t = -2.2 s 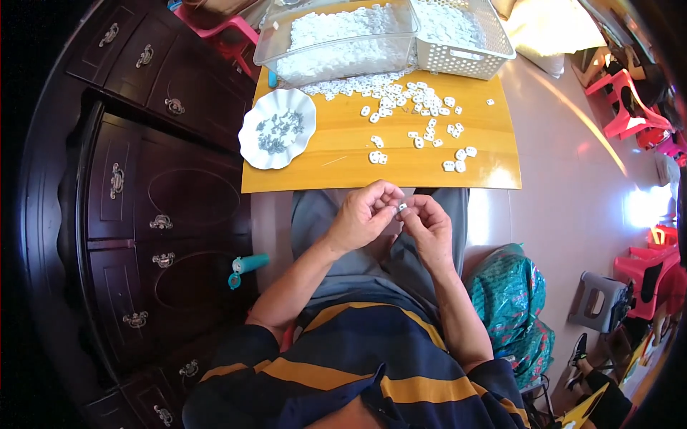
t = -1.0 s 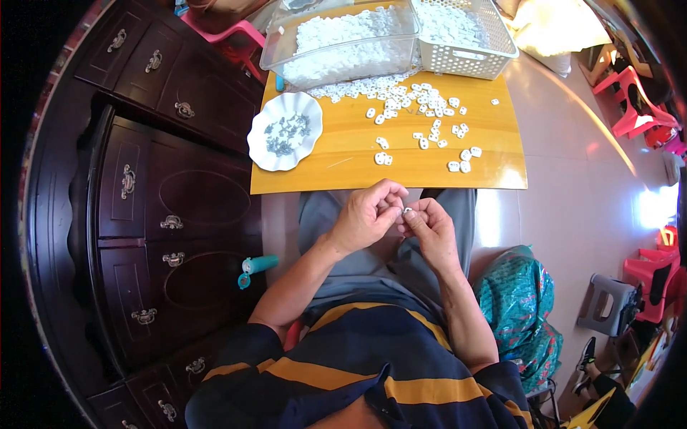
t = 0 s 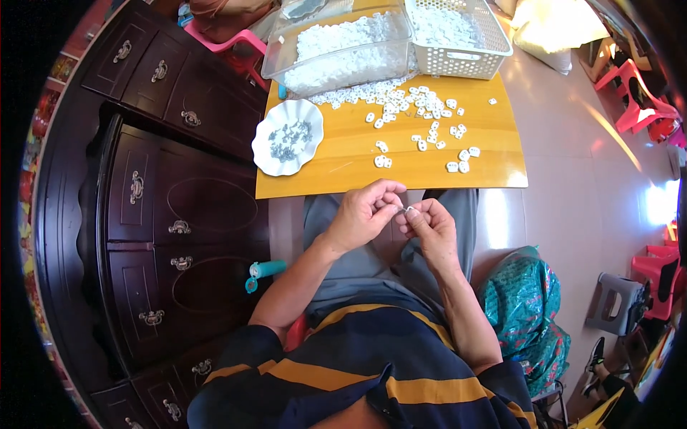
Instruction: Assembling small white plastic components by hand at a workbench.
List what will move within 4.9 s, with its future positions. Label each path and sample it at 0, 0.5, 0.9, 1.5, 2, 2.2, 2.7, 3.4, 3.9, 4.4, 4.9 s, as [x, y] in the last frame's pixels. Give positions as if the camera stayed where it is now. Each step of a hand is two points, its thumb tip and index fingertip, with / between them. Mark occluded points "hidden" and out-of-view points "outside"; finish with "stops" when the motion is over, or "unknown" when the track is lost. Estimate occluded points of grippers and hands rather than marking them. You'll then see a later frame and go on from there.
small white plastic insert: [410, 209] [409, 210] [414, 208] [426, 201] [429, 199] [439, 197] [434, 199] [427, 201] [417, 206] stops
white oval plastic shell: [422, 145] [422, 145] [422, 145] [422, 145] [418, 167] [417, 176] [415, 191] [412, 212] [407, 201] stops
left hand: [395, 206]/[400, 192] [400, 207]/[401, 209] [406, 206]/[406, 206] [418, 161]/[419, 142] [418, 163]/[419, 157] [414, 177]/[418, 176] [436, 237]/[440, 231] [411, 213]/[416, 205] [403, 204]/[406, 192] stops
right hand: [412, 210]/[409, 212] [411, 210]/[409, 212] [415, 208]/[413, 210] [431, 200]/[426, 201] [435, 198]/[430, 200] [444, 196]/[439, 197] [440, 200]/[433, 198] [434, 200]/[428, 201] [423, 205]/[419, 208] stops

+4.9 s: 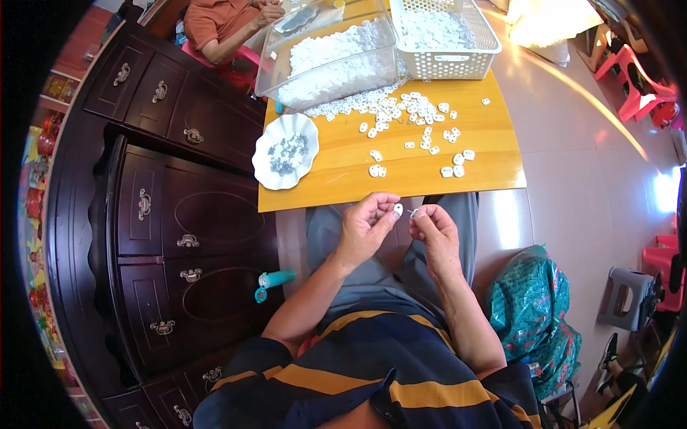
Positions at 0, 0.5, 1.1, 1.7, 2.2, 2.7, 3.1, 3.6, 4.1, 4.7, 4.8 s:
white oval plastic shell: [398, 209] [397, 209] [407, 219] [399, 211] [401, 211] [404, 213] [404, 218] [408, 218] [406, 220] [413, 216] [412, 215]
left hand: [396, 214]/[397, 199] [394, 211]/[397, 199] [403, 224]/[407, 213] [393, 210]/[397, 201] [397, 213]/[401, 203] [399, 213]/[405, 202] [399, 216]/[407, 208] [409, 226]/[412, 204] [407, 227]/[410, 210] [415, 221]/[417, 207] [416, 220]/[418, 203]

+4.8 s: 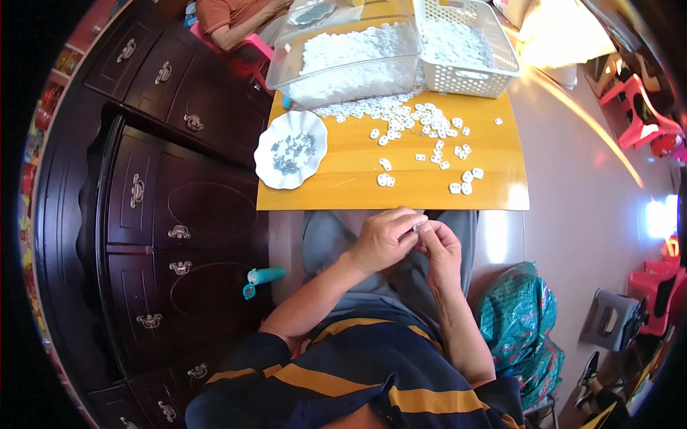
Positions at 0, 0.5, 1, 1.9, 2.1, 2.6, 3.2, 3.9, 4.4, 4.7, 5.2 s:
small white plastic insert: [416, 227] [449, 206] [477, 186] hidden hidden hidden [475, 184] stops
white oval plastic shell: [416, 227] [449, 206] [477, 186] hidden hidden hidden [475, 184] stops
small white plastic insert: [444, 165] [444, 165] [444, 165] [444, 165] [444, 165] [441, 159] [410, 233] stops
left hand: [420, 233]/[423, 216] [404, 160]/[408, 143] [416, 146]/[423, 134] [417, 136]/[413, 136] [390, 165]/[385, 167] [390, 207]/[392, 206] [399, 222]/[402, 221] [402, 225]/[402, 219] stops
right hand: [426, 226]/[419, 228] [473, 201]/[475, 208] [481, 185]/[488, 187] [457, 163]/[460, 161] [451, 160]/[456, 157] [449, 167]/[457, 167] [416, 233]/[415, 228] [413, 232]/[416, 228] stops

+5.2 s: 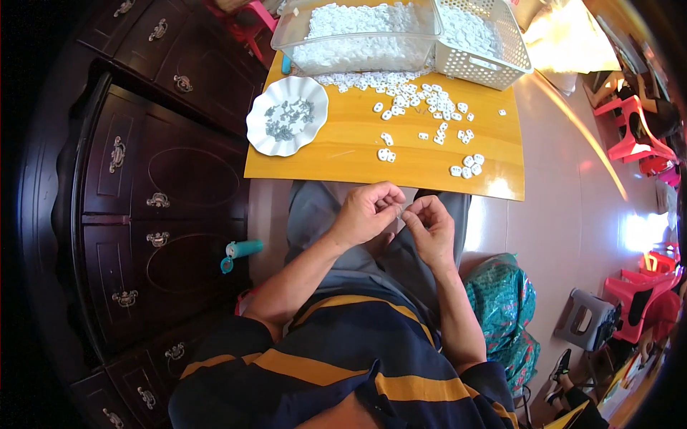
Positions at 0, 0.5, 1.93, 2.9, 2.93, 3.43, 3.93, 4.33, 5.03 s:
small white plastic insert: [403, 213] [406, 209] [403, 209] [393, 218] stops
white oval plastic shell: [383, 154] [383, 154] [386, 193] [385, 202] [385, 204] [388, 206] [380, 200] [380, 198] [386, 206]
left hand: [399, 207]/[401, 201] [383, 164]/[381, 145] [385, 196]/[392, 188] [382, 206]/[388, 197] [382, 206]/[388, 197] [384, 209]/[392, 199] [377, 205]/[385, 197] [379, 198]/[383, 197] [382, 204]/[389, 199]

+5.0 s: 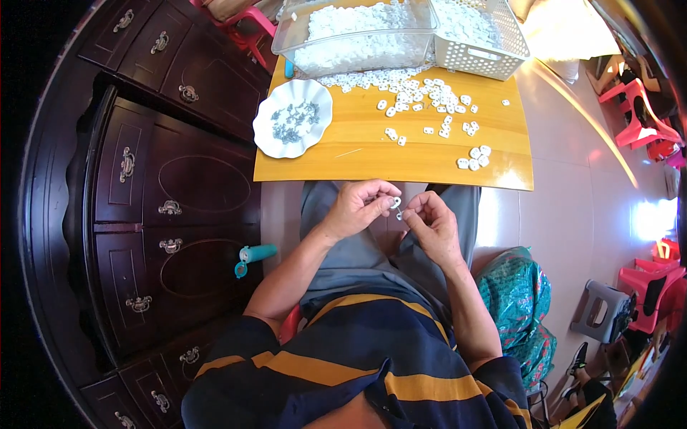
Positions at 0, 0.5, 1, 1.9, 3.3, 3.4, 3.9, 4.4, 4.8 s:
small white plastic insert: [399, 216] [403, 214] [403, 211] [403, 209] [456, 191] [475, 184] [489, 168] [485, 157] hidden
white oval plastic shell: [395, 202] [402, 208] [402, 206] [403, 209] [456, 191] [475, 184] [489, 168] [485, 157] hidden
left hand: [391, 200]/[397, 195] [399, 213]/[406, 200] [404, 217]/[408, 200] [405, 218]/[409, 200] [404, 174]/[405, 151] [407, 168]/[408, 146] [424, 122]/[428, 108] [420, 132]/[425, 123] [416, 183]/[412, 164]
right hand: [406, 213]/[412, 211] [408, 211]/[413, 209] [409, 208]/[414, 204] [413, 206]/[408, 214] [465, 187]/[461, 195] [481, 180]/[481, 188] [501, 161]/[506, 167] [473, 146]/[476, 149] [447, 134]/[452, 134]

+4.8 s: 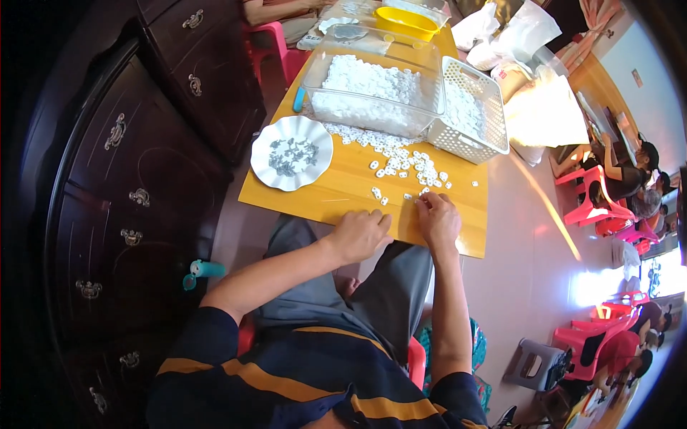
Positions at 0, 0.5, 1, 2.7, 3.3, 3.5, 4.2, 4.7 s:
small white plastic insert: [422, 196] [418, 200] hidden [379, 254] [385, 251] [389, 249] [389, 249] [380, 251]
white oval plastic shell: [380, 173] [380, 173] [380, 173] [380, 173] [380, 173] [379, 171] [374, 208] [369, 240]
left hand: [385, 238]/[385, 221] [377, 240]/[376, 237] [375, 233]/[376, 231] [371, 247]/[378, 241] [373, 180]/[374, 169] [378, 175]/[376, 168] [371, 204]/[374, 206] [366, 235]/[371, 233]
right hand: [420, 201]/[424, 201] [419, 204]/[423, 204] [400, 235]/[403, 234] [376, 252]/[382, 252] [382, 249]/[387, 249] [384, 247]/[389, 249] [384, 248]/[390, 248] [378, 250]/[384, 250]

